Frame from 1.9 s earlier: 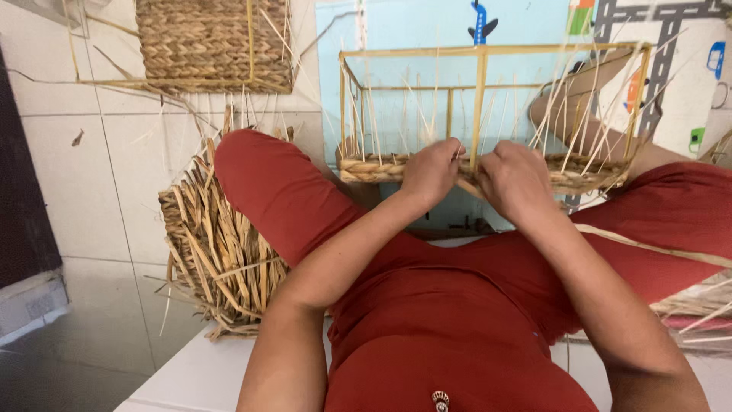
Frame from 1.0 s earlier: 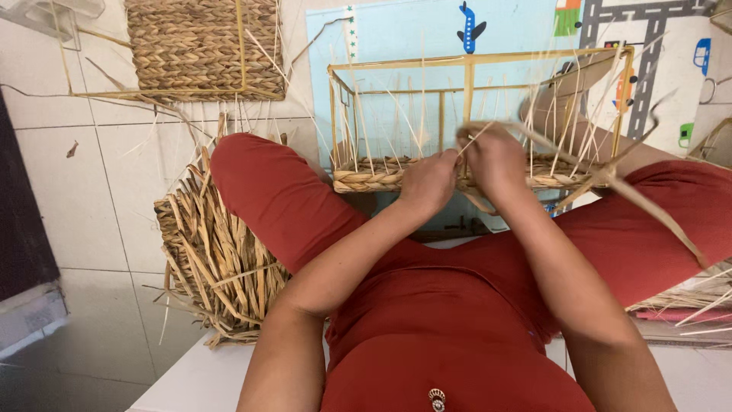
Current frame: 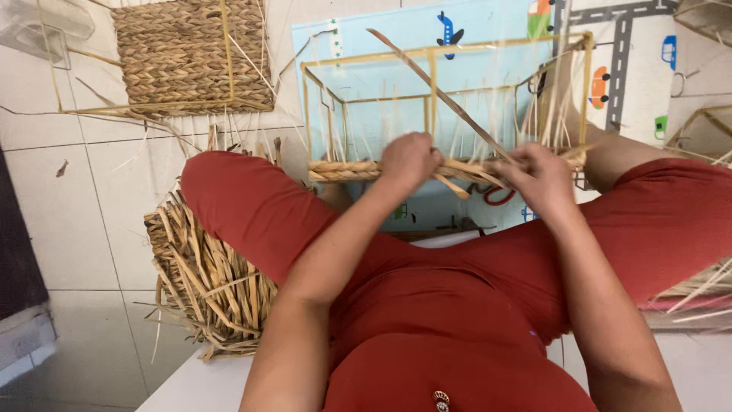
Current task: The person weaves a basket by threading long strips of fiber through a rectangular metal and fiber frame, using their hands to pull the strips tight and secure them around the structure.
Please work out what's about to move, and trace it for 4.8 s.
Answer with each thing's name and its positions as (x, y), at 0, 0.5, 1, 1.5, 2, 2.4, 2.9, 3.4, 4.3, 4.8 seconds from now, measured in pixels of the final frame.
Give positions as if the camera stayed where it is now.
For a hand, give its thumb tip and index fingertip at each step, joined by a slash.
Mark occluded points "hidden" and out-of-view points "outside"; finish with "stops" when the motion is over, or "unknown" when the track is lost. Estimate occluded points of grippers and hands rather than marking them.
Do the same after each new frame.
gold wire basket frame with woven rim: (444, 114) (446, 122) (443, 125) (447, 126) (445, 123) (448, 121) (440, 125) (440, 122) (433, 126) (432, 121)
dried fiber strip with dark tip: (452, 105) (527, 167) (535, 157) (521, 136) (521, 136) (515, 166) (504, 173) (500, 171) (472, 209) (512, 188)
left hand: (437, 153)/(425, 154) (435, 156)/(424, 151) (442, 165)/(441, 163) (454, 171)/(446, 166) (451, 170)/(447, 160) (447, 180)/(451, 175) (452, 175)/(455, 168) (446, 160)/(444, 154) (443, 174)/(444, 173) (443, 180)/(456, 173)
right hand: (501, 166)/(513, 161) (605, 155)/(607, 150) (455, 210)/(470, 190) (517, 176)/(512, 164) (460, 217)/(449, 206) (452, 154)/(454, 161) (519, 166)/(535, 144) (482, 185)/(481, 179) (450, 192)/(455, 196) (542, 171)/(553, 147)

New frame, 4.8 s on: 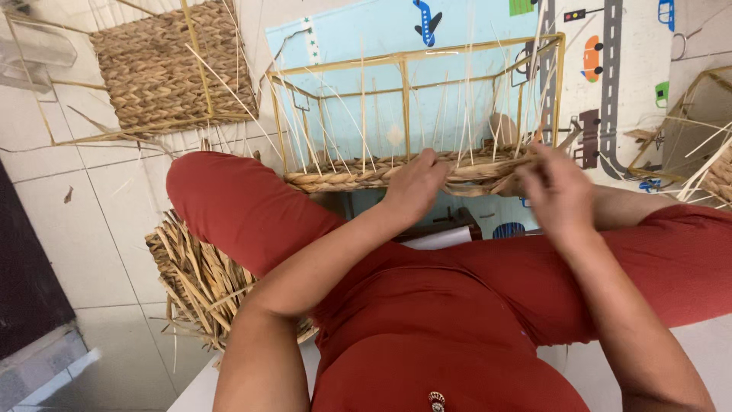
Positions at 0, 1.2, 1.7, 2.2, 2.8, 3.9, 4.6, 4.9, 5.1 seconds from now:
gold wire basket frame with woven rim: (416, 120) (415, 120) (414, 118) (410, 117) (401, 115) (401, 116) (394, 116) stops
dried fiber strip with dark tip: (503, 183) (498, 173) (481, 181) (454, 200) (484, 200) (497, 175) (483, 179) (478, 171) (474, 170)
left hand: (433, 180)/(445, 172) (455, 181)/(456, 176) (449, 172)/(452, 168) (442, 160)/(444, 158) (433, 164)/(438, 166) (447, 172)/(443, 162) (452, 163)/(448, 164) (460, 159)/(466, 150) (457, 156)/(463, 161)
right hand: (531, 164)/(542, 137) (483, 187)/(490, 177) (495, 166)/(486, 171) (453, 198)/(451, 191) (477, 163)/(476, 149) (460, 157)/(452, 162) (487, 167)/(489, 155) (473, 187)/(482, 174) (477, 176)/(479, 170)

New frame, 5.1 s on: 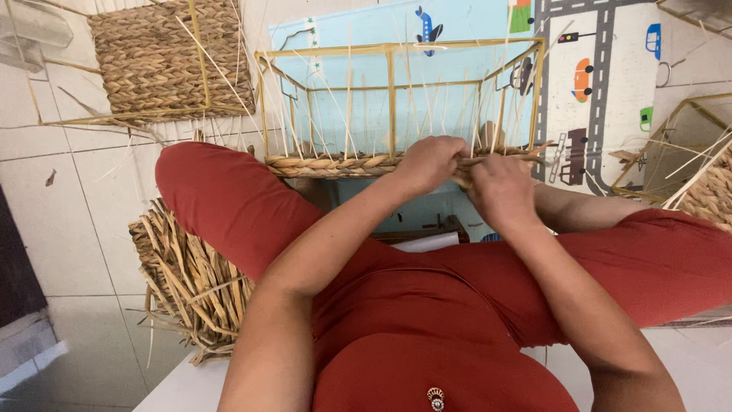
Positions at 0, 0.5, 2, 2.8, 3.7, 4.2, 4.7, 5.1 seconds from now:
gold wire basket frame with woven rim: (400, 112) (400, 114) (421, 103) (421, 93) (411, 95) (387, 112) stops
dried fiber strip with dark tip: (471, 174) (515, 174) (531, 163) (516, 153) (494, 156) (492, 166) (487, 181) (487, 181)
long tan dried fiber strip: hidden hidden hidden hidden (181, 177) (233, 80) (490, 141) (551, 172)
left hand: (456, 160)/(461, 166) (470, 164)/(464, 162) (133, 125)/(135, 122) (200, 228)/(193, 224) (195, 194)/(197, 194) (257, 142)/(268, 140) (388, 144)/(398, 136) (466, 170)/(471, 161)
right hand: (474, 180)/(477, 174) (494, 152)/(481, 149) (544, 147)/(562, 141) (531, 155)/(540, 152) (507, 172)/(519, 161) (439, 143)/(441, 134) (541, 160)/(537, 135) (531, 166)/(536, 141)

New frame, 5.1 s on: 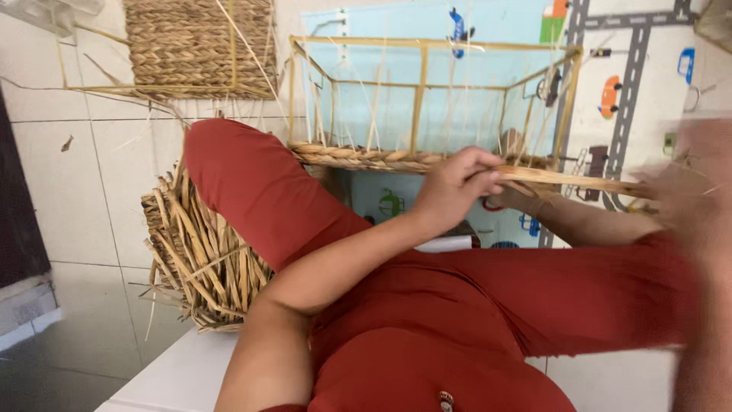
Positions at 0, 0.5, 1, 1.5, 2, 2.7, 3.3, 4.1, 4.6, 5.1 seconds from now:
dried fiber strip with dark tip: (520, 189) (502, 186) (495, 184) (511, 165) (505, 174) (531, 176) (578, 151) (570, 164) (555, 159) (573, 158)
long tan dried fiber strip: (583, 182) (612, 205) (601, 195) (617, 205) (606, 212) (621, 210) (601, 143) (629, 149) (558, 202) (571, 197)
left hand: (496, 173)/(501, 164) (480, 172)/(483, 164) (481, 159)/(480, 149) (499, 169)/(501, 168) (489, 162)/(490, 157) (510, 167)/(514, 162) (510, 166)/(512, 165) (519, 168)/(512, 167) (512, 166)/(507, 170) (517, 173)/(519, 176)
right hand: (563, 174)/(571, 150) (517, 180)/(520, 177) (501, 180)/(507, 173) (534, 171)/(531, 182) (511, 193)/(512, 184) (534, 190)/(543, 175) (545, 176)/(553, 170) (571, 170)/(591, 136) (547, 193)/(556, 195) (541, 196)/(551, 178)

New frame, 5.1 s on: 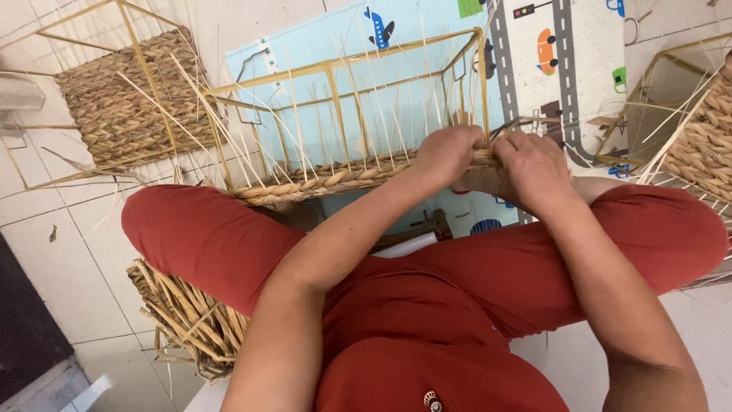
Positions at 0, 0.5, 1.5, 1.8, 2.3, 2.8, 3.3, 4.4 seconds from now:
dried fiber strip with dark tip: (515, 124) (546, 104) (480, 82) (490, 87) (548, 120) (451, 171) (444, 187) (419, 179)
long tan dried fiber strip: (526, 162) (538, 148) (511, 167) (510, 167) (515, 162) (532, 163) (521, 102) (328, 140)
left hand: (470, 151)/(473, 153) (484, 149)/(474, 148) (471, 147)/(474, 148) (474, 143)/(477, 143) (480, 142)/(480, 145) (468, 149)/(467, 152) (456, 158)/(460, 156) (245, 134)/(223, 119)
right hand: (496, 168)/(500, 149) (568, 127)/(581, 98) (489, 128)/(487, 128) (506, 120)/(508, 113) (562, 94)/(552, 98) (487, 176)/(491, 166) (477, 137)/(475, 132) (471, 162)/(469, 146)

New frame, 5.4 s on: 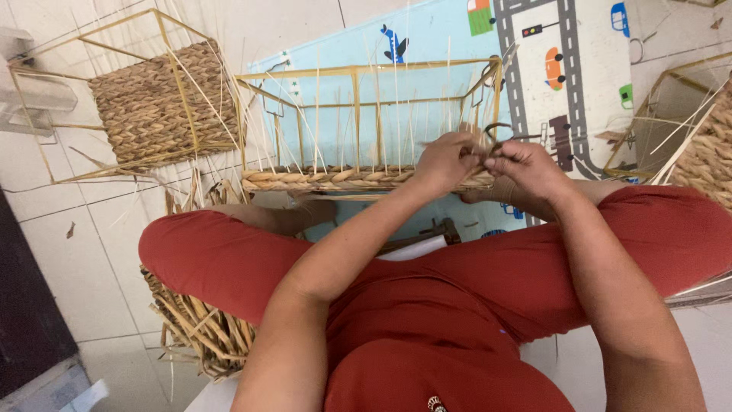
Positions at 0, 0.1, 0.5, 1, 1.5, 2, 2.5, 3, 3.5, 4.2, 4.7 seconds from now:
dried fiber strip with dark tip: (486, 137) (472, 118) (432, 119) (433, 146) hidden hidden hidden hidden hidden hidden hidden
long tan dried fiber strip: (383, 197) (384, 207) (377, 200) (465, 158) (457, 163) (438, 172) (353, 117) (363, 107) (317, 120) (319, 127) (320, 126)
left hand: (480, 155)/(474, 150) (473, 168)/(471, 165) (458, 148)/(449, 106) (462, 164)/(463, 158) (443, 155)/(439, 147) (424, 176)/(417, 167) (443, 190)/(442, 170) (447, 145)/(447, 151) (441, 163)/(444, 152) (448, 183)/(438, 184) (415, 171)/(416, 163)
right hand: (488, 160)/(484, 159) (484, 157)/(484, 153) (475, 162)/(472, 159) (477, 156)/(478, 155) (471, 154)/(476, 160) (457, 172)/(458, 166) (456, 162)/(469, 161) (461, 166)/(470, 162) (451, 166)/(451, 165) (456, 152)/(451, 151) (438, 167)/(441, 158)

